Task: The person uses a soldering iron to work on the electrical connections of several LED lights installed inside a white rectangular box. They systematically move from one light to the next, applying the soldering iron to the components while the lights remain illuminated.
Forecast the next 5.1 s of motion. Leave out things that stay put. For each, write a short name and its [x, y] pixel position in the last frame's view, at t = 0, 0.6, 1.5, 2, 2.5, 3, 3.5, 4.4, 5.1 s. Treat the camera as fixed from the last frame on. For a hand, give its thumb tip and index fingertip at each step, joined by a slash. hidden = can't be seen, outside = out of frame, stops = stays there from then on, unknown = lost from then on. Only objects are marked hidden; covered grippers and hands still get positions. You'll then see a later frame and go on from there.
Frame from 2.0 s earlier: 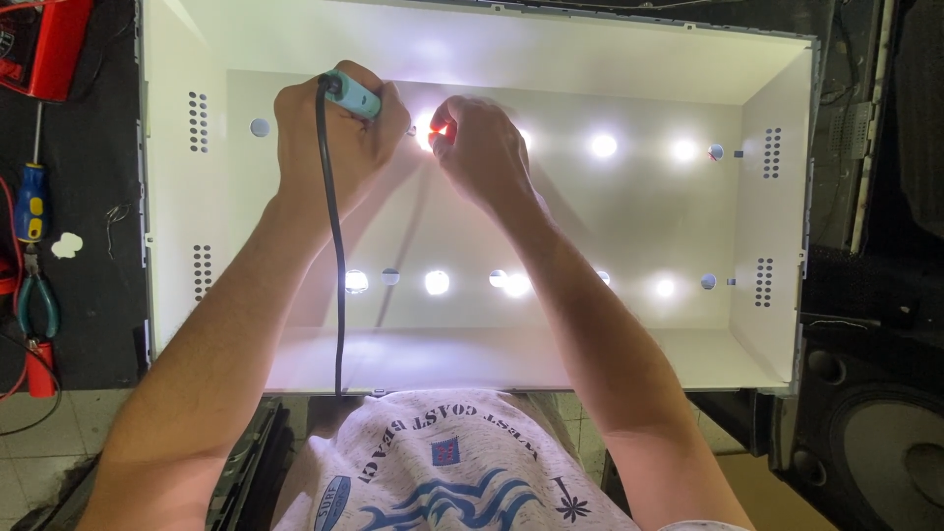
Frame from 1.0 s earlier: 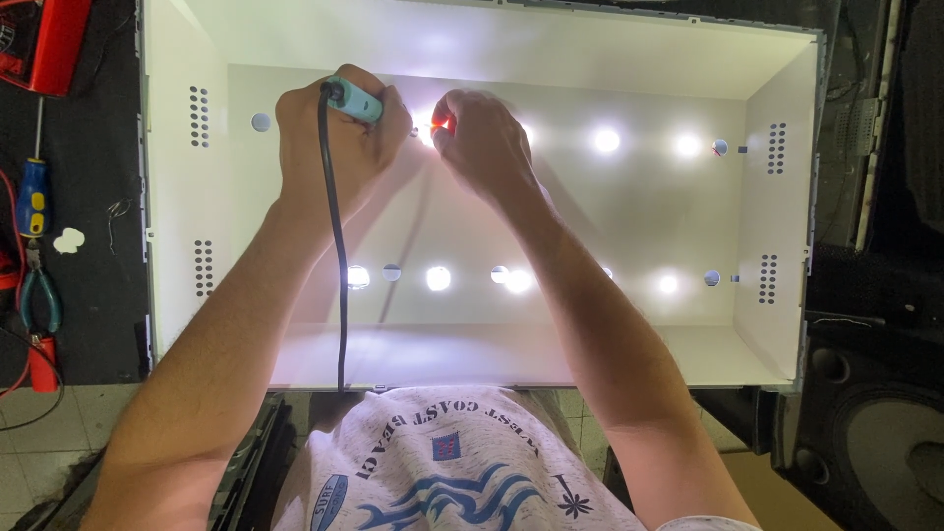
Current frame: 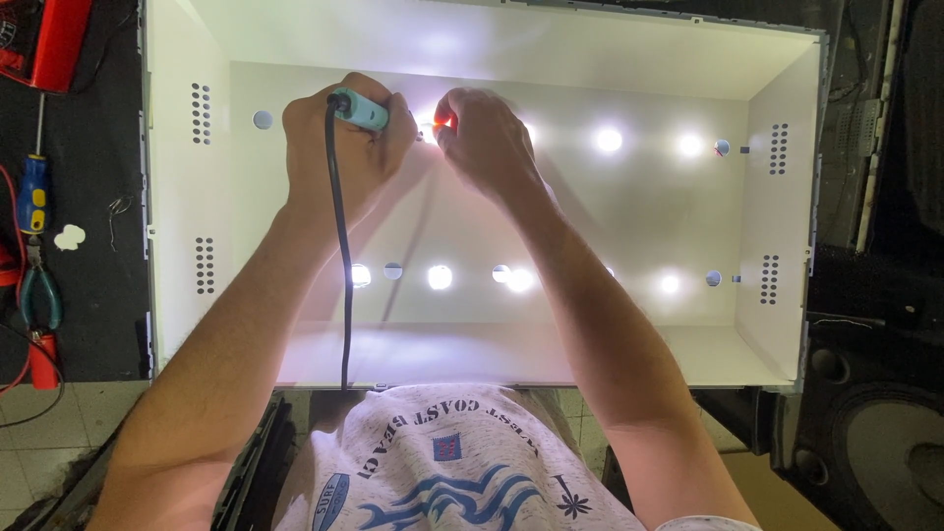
light blue soldering iron with black cord: [366, 112] [365, 113] hidden hidden outside [188, 92] [241, 75] [264, 68] [267, 73]
small white plastic disc: hidden hidden hidden [55, 193] [116, 233] stops
right hand: [444, 126]/[444, 129] [443, 124]/[446, 128] outside [62, 157]/[79, 172] [62, 179]/[37, 181] [359, 166]/[373, 119] stops

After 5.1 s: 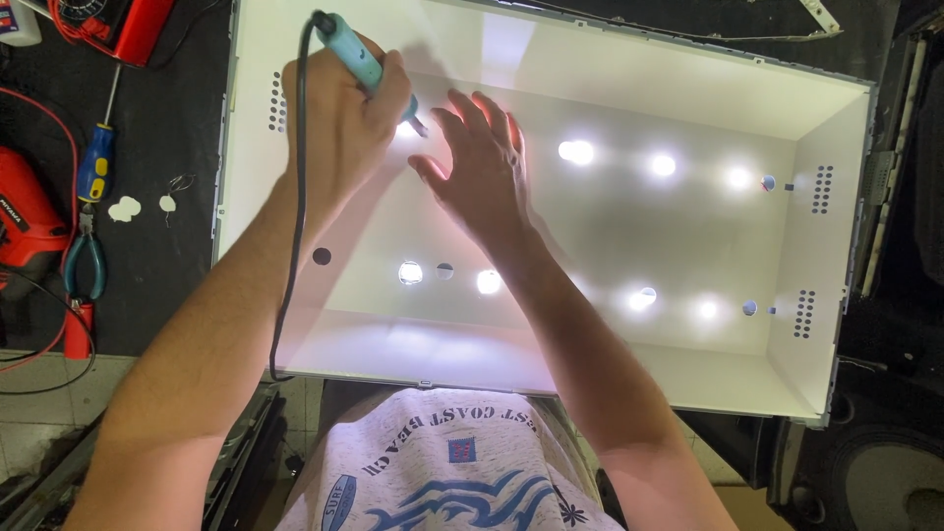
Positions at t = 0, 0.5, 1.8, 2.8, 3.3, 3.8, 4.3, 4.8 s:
light blue soldering iron with black cord: [358, 60] [346, 61] [361, 70] [364, 75] [361, 75] [355, 74] [328, 76] [333, 60]
left hand: [395, 64]/[375, 114] [372, 53]/[345, 110] [387, 62]/[373, 107] [390, 69]/[381, 111] [385, 72]/[380, 119] [380, 71]/[375, 131] [356, 68]/[338, 122] [367, 52]/[340, 106]

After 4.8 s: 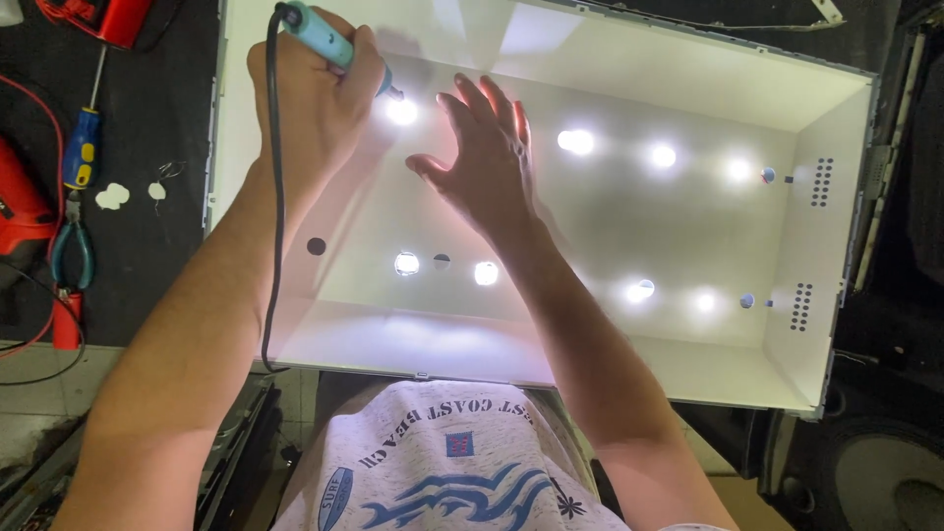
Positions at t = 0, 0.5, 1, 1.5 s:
light blue soldering iron with black cord: [327, 43] [349, 33] [321, 30] [346, 31]
left hand: [362, 35]/[334, 92] [376, 29]/[346, 87] [348, 16]/[327, 81] [372, 28]/[340, 85]

